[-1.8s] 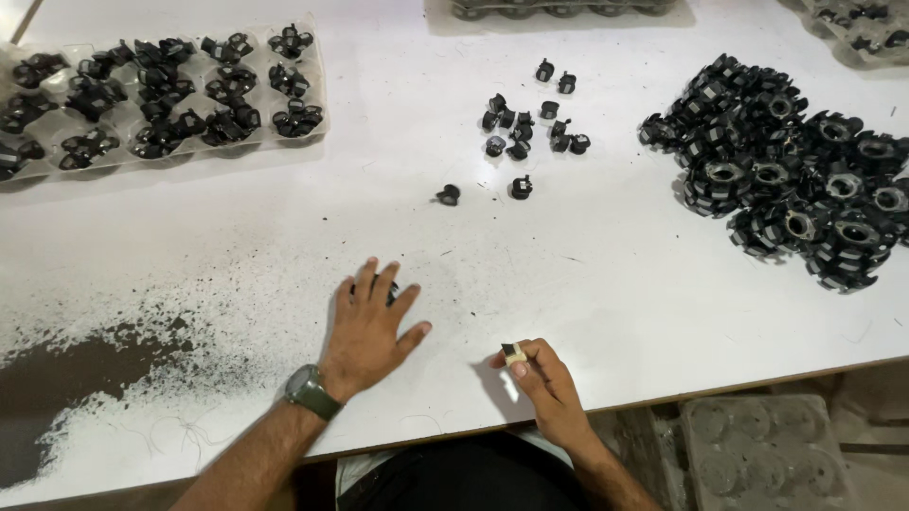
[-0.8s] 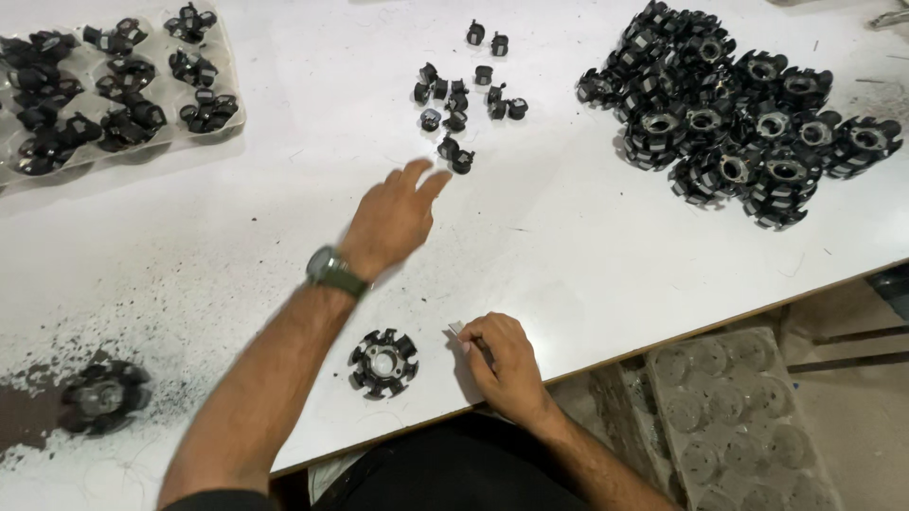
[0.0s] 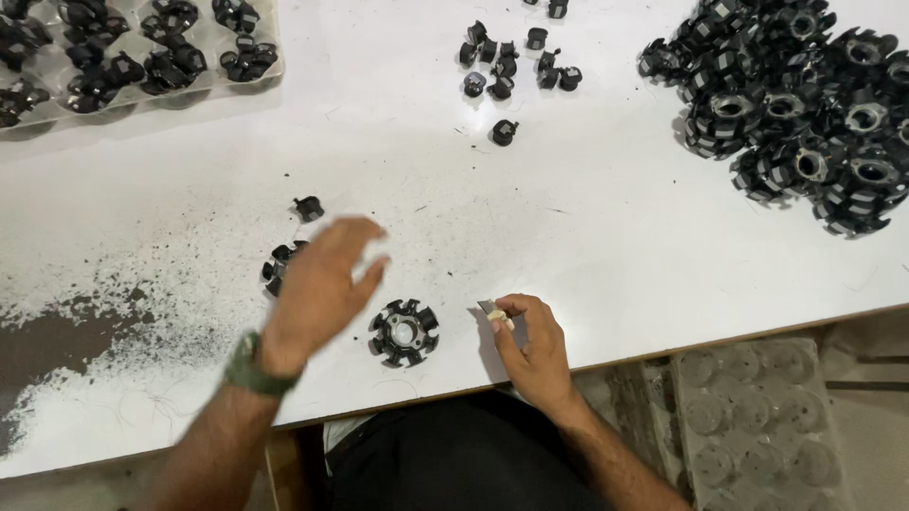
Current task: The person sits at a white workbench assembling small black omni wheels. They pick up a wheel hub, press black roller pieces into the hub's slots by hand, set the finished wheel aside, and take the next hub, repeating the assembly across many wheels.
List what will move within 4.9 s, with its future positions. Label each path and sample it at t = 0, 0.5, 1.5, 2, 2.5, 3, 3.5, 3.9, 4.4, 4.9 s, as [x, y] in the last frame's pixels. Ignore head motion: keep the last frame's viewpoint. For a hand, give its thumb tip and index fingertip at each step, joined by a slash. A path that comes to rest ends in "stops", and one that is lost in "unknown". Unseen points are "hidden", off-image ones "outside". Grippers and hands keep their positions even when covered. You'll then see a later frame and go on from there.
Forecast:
small blade with taped handle: [497, 315] [446, 323] [428, 338] [429, 337] [425, 339] [431, 334] [436, 332] [439, 327] [434, 341] [433, 342]
left hand: [388, 259]/[387, 233] [393, 342]/[385, 337] [400, 334]/[398, 321] [407, 331]/[400, 325] [406, 335]/[401, 331] [399, 335]/[385, 318] [393, 324]/[394, 309] [402, 334]/[402, 321] [395, 334]/[393, 321] [390, 343]/[387, 338]
right hand: [495, 321]/[498, 304] [441, 331]/[444, 316] [423, 343]/[422, 325] [422, 341]/[421, 328] [421, 344]/[418, 330] [422, 338]/[425, 328] [427, 334]/[430, 325] [430, 333]/[431, 322] [422, 346]/[421, 332] [420, 346]/[420, 334]

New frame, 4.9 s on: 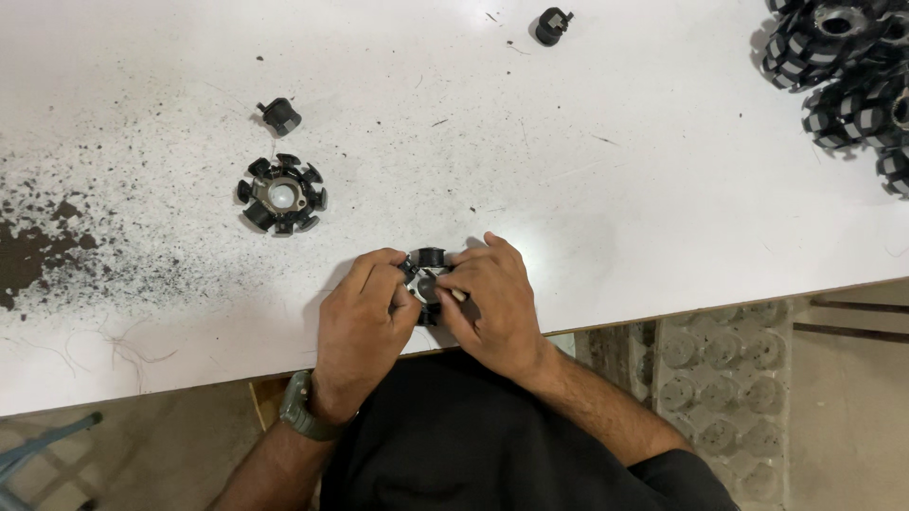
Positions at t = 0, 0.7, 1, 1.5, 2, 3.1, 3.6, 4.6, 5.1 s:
small blade with taped handle: [454, 292] [491, 283] [559, 233] [484, 284] [464, 289] [458, 291] [456, 294] [457, 278] [458, 298]
black slotted wheel hub: [428, 285] [463, 285] [549, 218] [572, 203] stops
black slotted wheel hub: [281, 194] [281, 194] [343, 235] [429, 284] [420, 280] [424, 275] [423, 278] [425, 284] [431, 297]
left hand: [400, 289]/[398, 283] [333, 237]/[260, 197] [349, 287]/[241, 184] [439, 322]/[418, 246] [384, 327]/[368, 287] [432, 277]/[425, 269] [425, 279]/[420, 271] [416, 290]/[416, 274] [417, 280]/[414, 268]
right hand: [438, 295]/[441, 283] [473, 276]/[477, 265] [548, 232]/[556, 223] [479, 291]/[486, 280] [452, 288]/[460, 280] [446, 291]/[452, 277] [442, 293]/[449, 281] [451, 285]/[455, 270] [445, 301]/[450, 290]

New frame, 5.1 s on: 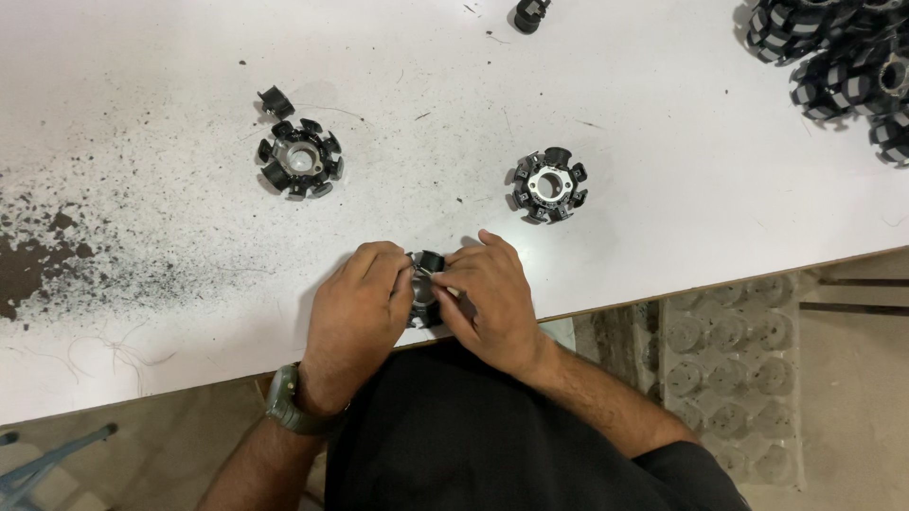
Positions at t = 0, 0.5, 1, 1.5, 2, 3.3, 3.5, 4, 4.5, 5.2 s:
small blade with taped handle: [447, 288] [456, 295] [489, 257] [522, 219] [527, 233] [462, 285] [457, 301] [451, 298] [453, 295] [464, 289]
black slotted wheel hub: [420, 288] [427, 290] [429, 291] [509, 226] [526, 216] stops
black slotted wheel hub: [300, 158] [300, 158] [300, 158] [304, 169] [369, 213] [420, 287] [420, 285] [418, 288] [420, 287] [412, 295]
left hand: [406, 273]/[402, 260] [406, 288]/[401, 280] [411, 293]/[409, 283] [341, 219]/[247, 140] [390, 251]/[395, 143] [427, 295]/[422, 271] [421, 293]/[412, 274] [420, 297]/[417, 285] [422, 287]/[412, 287] [390, 291]/[375, 274]
right hand: [436, 292]/[438, 280] [440, 297]/[443, 283] [434, 297]/[437, 285] [519, 222]/[524, 214] [522, 240]/[532, 231] [453, 291]/[457, 277] [447, 304]/[448, 290] [441, 297]/[442, 285] [440, 299]/[443, 286] [451, 288]/[454, 279]

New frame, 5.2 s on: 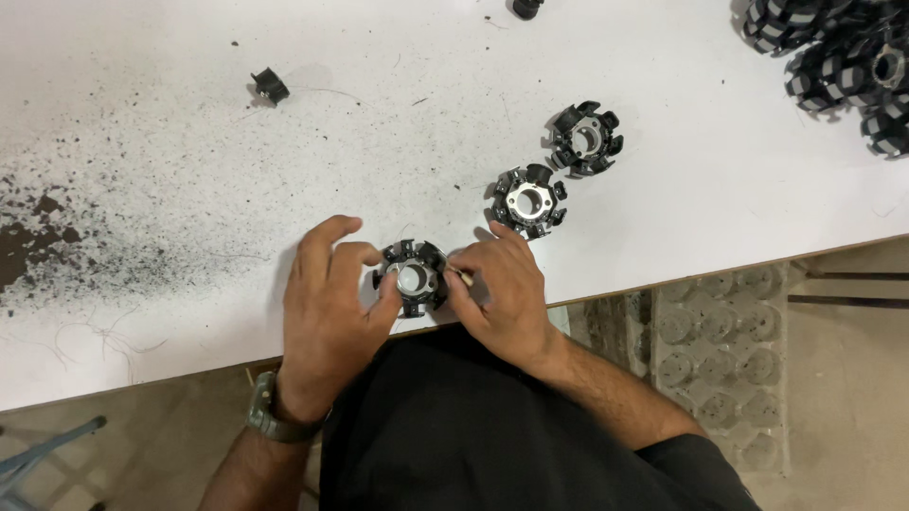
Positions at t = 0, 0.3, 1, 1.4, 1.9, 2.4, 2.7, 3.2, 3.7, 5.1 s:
small blade with taped handle: [462, 275] [456, 276] [454, 272] [451, 289] [448, 287] [476, 275] [493, 268] [657, 206] [675, 206] [466, 232]
black slotted wheel hub: [412, 278] [415, 276] [414, 280] [419, 281] [420, 280] [424, 281] [455, 278] [539, 200] [655, 84] hidden
small black roller piece: [270, 87] [270, 87] [270, 87] [270, 87] [270, 87] [270, 87] [270, 87] [270, 87] [270, 87] [397, 227]
left hand: [387, 277]/[372, 259] [414, 273]/[397, 257] [403, 284]/[407, 268] [404, 270]/[402, 256] [392, 278]/[392, 276] [402, 290]/[400, 282] [459, 290]/[430, 193] [555, 252]/[559, 161] [669, 133]/[700, 31] [409, 204]/[390, 211]
right hand: [449, 275]/[452, 266] [444, 275]/[449, 266] [441, 272]/[445, 259] [434, 291]/[440, 279] [433, 289]/[436, 277] [432, 287]/[433, 275] [490, 279]/[498, 270] [657, 221]/[680, 211] [674, 217]/[696, 208] [467, 270]/[461, 250]

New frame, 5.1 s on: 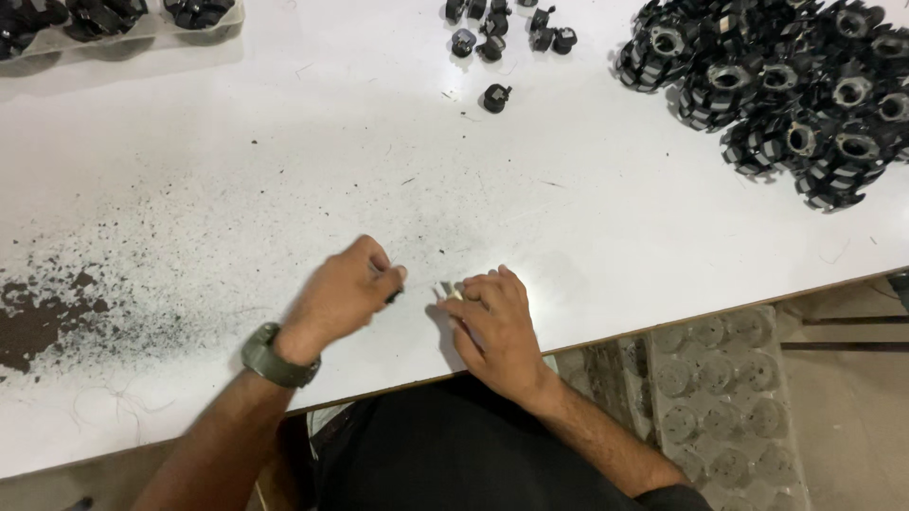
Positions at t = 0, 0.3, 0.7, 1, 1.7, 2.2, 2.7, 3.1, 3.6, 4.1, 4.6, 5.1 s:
small blade with taped handle: [450, 291] [446, 295] [448, 300] [476, 308] [446, 349] [446, 351] [446, 350] [447, 349] [454, 327] [460, 306] [452, 300] [445, 300]
small black roller piece: [389, 288] [426, 319] [428, 318] [426, 320] [426, 319] [428, 319] [428, 319] [425, 319] [425, 326] stops
left hand: [399, 268]/[383, 274] [428, 287]/[415, 307] [422, 338]/[413, 330] [420, 357]/[400, 327] [413, 340]/[410, 336] [412, 336]/[408, 329] [420, 340]/[420, 333] [414, 337]/[413, 330] [414, 342]/[413, 333] [428, 318]/[417, 313] [418, 336]/[418, 330] [412, 341]/[409, 322]
right hand: [453, 325]/[446, 307] [430, 338]/[440, 308] [430, 339]/[445, 318] [472, 330]/[467, 314] [433, 349]/[434, 337] [433, 350]/[435, 338] [432, 348]/[434, 338] [435, 349]/[439, 339] [434, 351]/[431, 350] [432, 350]/[449, 318] [426, 345]/[437, 317] [425, 346]/[440, 315]

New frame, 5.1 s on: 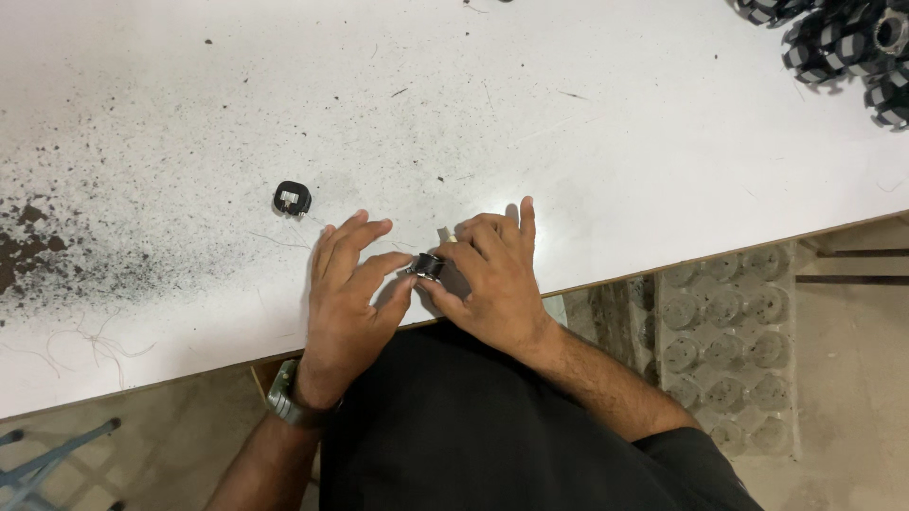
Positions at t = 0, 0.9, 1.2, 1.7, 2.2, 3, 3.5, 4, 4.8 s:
small blade with taped handle: [445, 236] [442, 240] [447, 274] [441, 289] [437, 272] [432, 245] [453, 273] [431, 235] [432, 292]
small black roller piece: [428, 265] [425, 271] [428, 270] [429, 272] [444, 256] [540, 181] stops
small black roller piece: [291, 197] [291, 197] [291, 197] [291, 197] [291, 197] [416, 274] [399, 271] [418, 269] [407, 277]
left hand: [408, 281]/[405, 261] [399, 278]/[395, 276] [408, 282]/[402, 278] [414, 284]/[406, 287] [413, 277]/[404, 275] [409, 295]/[408, 271] [402, 295]/[395, 290] [397, 293]/[408, 277] [396, 304]/[382, 291]
right hand: [423, 287]/[439, 253] [424, 291]/[434, 258] [441, 304]/[435, 291] [439, 301]/[442, 293] [451, 283]/[452, 272] [420, 297]/[424, 258] [442, 300]/[440, 289] [433, 296]/[427, 255] [432, 311]/[426, 300]

